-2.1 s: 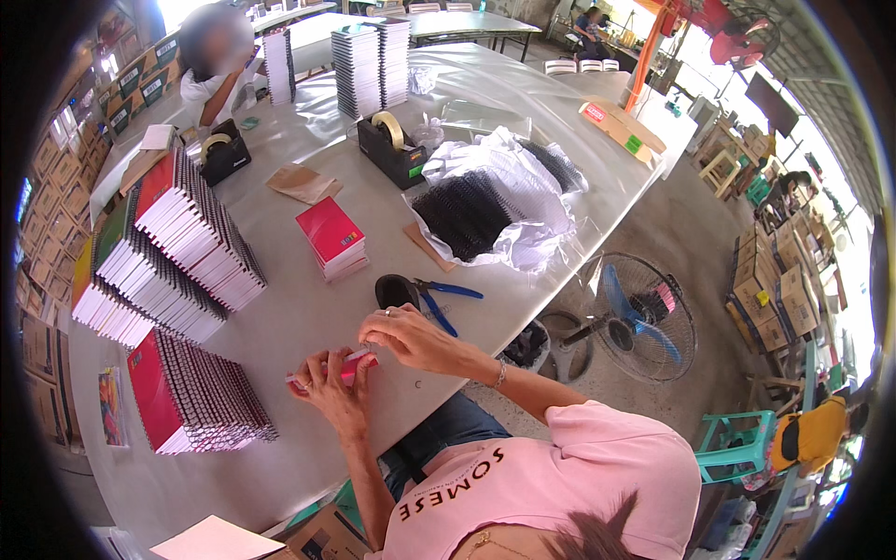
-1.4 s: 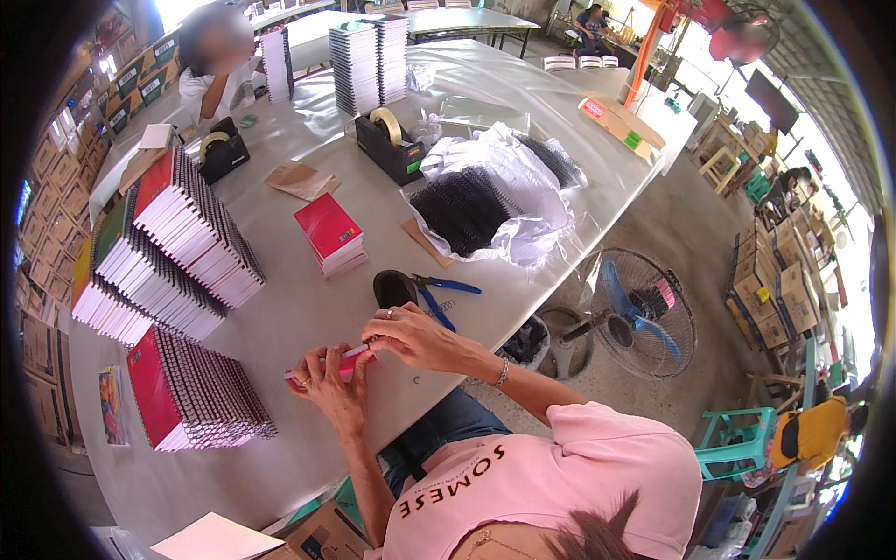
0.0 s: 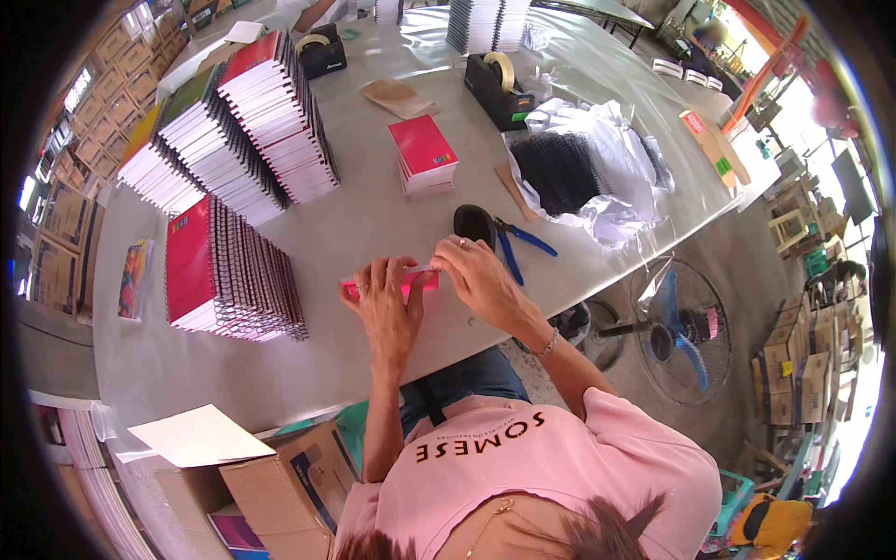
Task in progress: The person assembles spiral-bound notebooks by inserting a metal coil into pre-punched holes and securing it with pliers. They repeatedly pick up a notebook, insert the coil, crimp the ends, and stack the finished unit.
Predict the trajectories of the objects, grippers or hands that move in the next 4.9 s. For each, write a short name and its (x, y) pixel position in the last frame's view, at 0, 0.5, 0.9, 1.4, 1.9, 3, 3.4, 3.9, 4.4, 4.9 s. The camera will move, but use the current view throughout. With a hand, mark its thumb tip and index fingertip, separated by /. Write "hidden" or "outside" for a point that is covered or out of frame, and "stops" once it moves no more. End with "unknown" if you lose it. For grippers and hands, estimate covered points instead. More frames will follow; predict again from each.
red notebook: (398, 284) (397, 283) (384, 278) (382, 284) (388, 295) (394, 299) stops
black spiral coil: hidden hidden (428, 259) (432, 276) (461, 301) (466, 310) (468, 311) (481, 317) (466, 316) (462, 314)
black rubber pad: (473, 225) (473, 225) (473, 225) (473, 225) (468, 233) (455, 258) (457, 277) (473, 297) (452, 291) (444, 322)
left hand: (420, 277)/(410, 264) (408, 277)/(398, 263) (394, 276)/(353, 255) (407, 286)/(367, 266) (405, 305)/(367, 276) (409, 307)/(369, 283) (411, 307)/(369, 283) (419, 309)/(378, 282) (424, 311)/(383, 283) (428, 316)/(391, 287)
right hand: (441, 271)/(439, 260) (428, 273)/(430, 262) (422, 265)/(427, 258) (419, 283)/(424, 273) (467, 277)/(470, 244) (453, 302)/(453, 260) (473, 292)/(452, 286) (505, 329)/(480, 308) (470, 314)/(460, 297) (484, 360)/(463, 331)

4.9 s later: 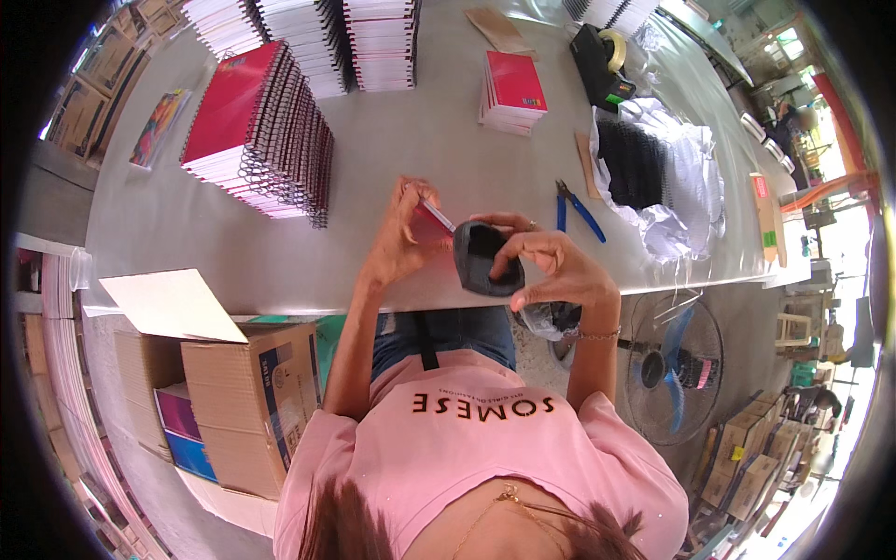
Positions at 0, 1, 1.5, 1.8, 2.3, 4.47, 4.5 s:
red notebook: (434, 223) (452, 232) (454, 234) (468, 228) (471, 222) (453, 225) (447, 223)
black spiral coil: (500, 260) (488, 253) (478, 246) (479, 225) (481, 210) (457, 201) (450, 197)
black rubber pad: (487, 259) (476, 217) (461, 208) (473, 183) stops
blue-handled pliers: (573, 209) (573, 209) (573, 209) (573, 209) (586, 211) (471, 283) (478, 270)
left hand: (459, 249)/(434, 205) (463, 241)/(436, 184) (461, 240)/(440, 182) (460, 224)/(441, 181) (445, 220)/(434, 208) (420, 237)/(421, 213) (418, 235)/(416, 210)
right hand: (511, 314)/(499, 277) (500, 243)/(494, 228) (477, 235)/(476, 218) (488, 193)/(496, 161) (573, 225)/(597, 202) (488, 278)/(469, 262) (493, 277)/(479, 257)

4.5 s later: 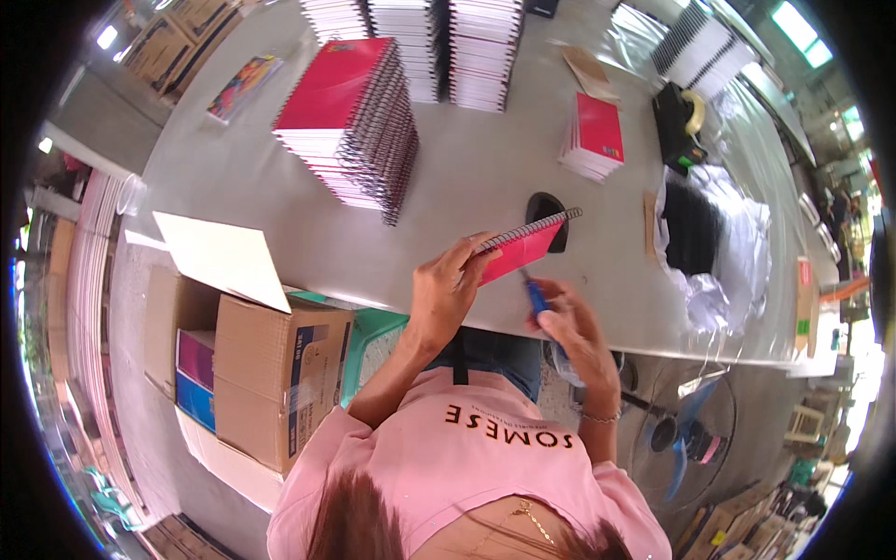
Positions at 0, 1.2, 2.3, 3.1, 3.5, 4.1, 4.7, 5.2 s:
red notebook: (518, 251) (345, 79) (337, 82) stops
red notebook: (599, 127) (599, 127) (599, 127) (599, 127) (597, 127) (599, 145) (482, 249) (481, 250)
black spiral coil: (528, 228) (308, 60) (300, 67) stops
blue-handled pliers: (538, 301) (641, 278) stops
left hand: (484, 254)/(489, 231) (289, 91)/(285, 105) (280, 60)/(314, 63) (311, 76)/(316, 63) (269, 71)/(255, 55) (544, 168)/(536, 143) (477, 250)/(492, 241) (527, 274)/(497, 245)
right hand: (544, 311)/(535, 288) (577, 192)/(578, 179) (403, 62)/(422, 60) (640, 135)/(636, 129) (602, 143)/(610, 147) (591, 192)/(598, 183) (700, 258)/(712, 257) (706, 260)/(713, 263)

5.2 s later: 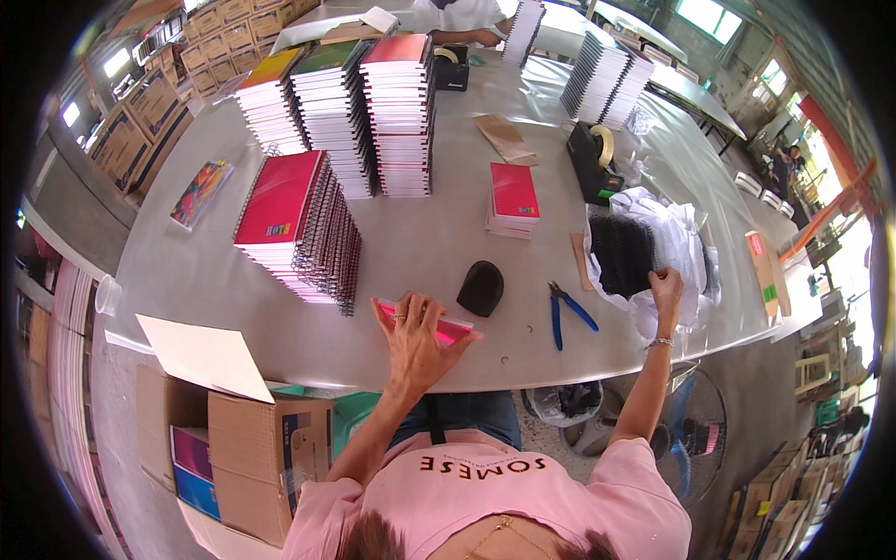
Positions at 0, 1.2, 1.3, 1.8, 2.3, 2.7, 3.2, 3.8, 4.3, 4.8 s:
black spiral coil: (655, 255) (524, 307) (510, 320) (502, 325) (502, 329) (502, 333) (506, 328) (491, 319) (486, 344) (492, 354)
black rubber pad: (480, 288) (480, 288) (480, 288) (480, 288) (480, 288) (480, 288) (480, 288) (480, 288) (481, 288) (501, 334)
left hand: (475, 335)/(443, 316) (460, 333)/(444, 318) (460, 333)/(446, 318) (464, 332)/(448, 319) (466, 335)/(449, 318) (465, 335)/(448, 319) (453, 328)/(442, 308) (447, 324)/(397, 294) (453, 336)/(410, 295) (460, 343)/(419, 293)
right hand: (651, 273)/(658, 273) (514, 315)/(512, 304) (496, 325)/(495, 312) (489, 330)/(490, 318) (492, 333)/(492, 321) (488, 336)/(489, 327) (485, 326)/(487, 319) (475, 319)/(481, 314) (482, 323)/(488, 291) (513, 358)/(498, 335)

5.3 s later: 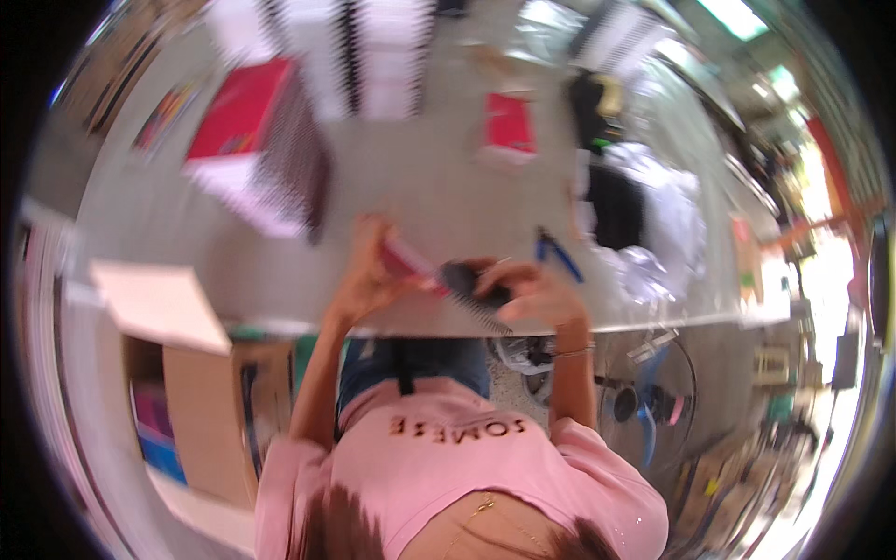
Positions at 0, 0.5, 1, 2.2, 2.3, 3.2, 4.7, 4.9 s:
red notebook: (410, 262) (391, 266) (403, 275) (441, 294) (443, 292) (449, 277) (459, 263) (455, 264)
black spiral coil: (472, 304) (444, 310) (450, 311) (468, 302) (461, 296) (460, 268) (466, 246) (463, 245)
black rubber pad: (475, 286) (452, 290) (469, 295) (455, 264) (471, 248) (464, 220) stops
blue-handled pliers: (553, 253) (553, 253) (553, 253) (553, 253) (553, 253) (553, 253) (430, 299) (449, 321)
left hand: (429, 286)/(393, 229) (409, 294)/(374, 240) (413, 298)/(395, 254) (426, 280)/(428, 243) (427, 277)/(429, 241) (424, 262)/(425, 229) (410, 265)/(427, 243) (412, 271)/(426, 246)
right hand: (501, 320)/(479, 294) (458, 299)/(452, 283) (477, 312)/(460, 295) (463, 289)/(468, 271) (462, 276)/(470, 259) (475, 237)/(492, 202) (424, 324)/(445, 277) (458, 310)/(418, 307)

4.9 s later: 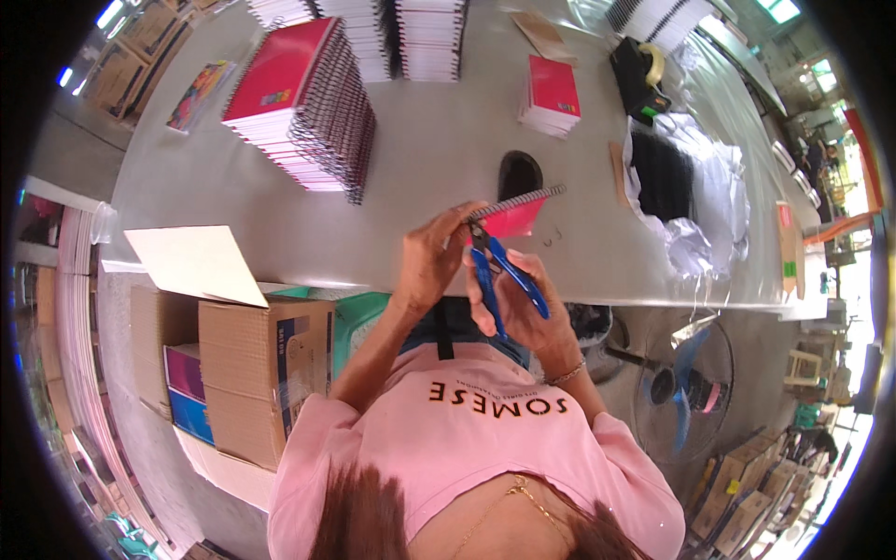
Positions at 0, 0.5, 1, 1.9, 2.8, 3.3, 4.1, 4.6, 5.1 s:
red notebook: (507, 220) (268, 35) (262, 49) (286, 73) (278, 68) stops
red notebook: (554, 87) (554, 87) (554, 87) (554, 87) (551, 83) (560, 72) (446, 214) stops
black spiral coil: (515, 202) (193, 38) (297, 27) (319, 56) (311, 62) stops
black spiral coil: hidden hidden hidden hidden hidden hidden (693, 190) (703, 183) (575, 210)
blue-handled pliers: (497, 274) (599, 208) (599, 207) (604, 221) stops
left hand: (462, 227)/(478, 203) (198, 69)/(204, 42) outside (341, 12)/(359, 15) (359, 26)/(351, 7) (525, 93)/(508, 55) (446, 218)/(446, 197) (495, 223)/(455, 198) (492, 222)/(463, 200)
right hand: (507, 266)/(467, 262) (590, 212)/(603, 190) (590, 210)/(602, 191) (584, 128)/(585, 117) (562, 99)/(563, 101) (569, 106)/(577, 101) (690, 213)/(698, 217) (712, 189)/(710, 181) (591, 192)/(591, 159)

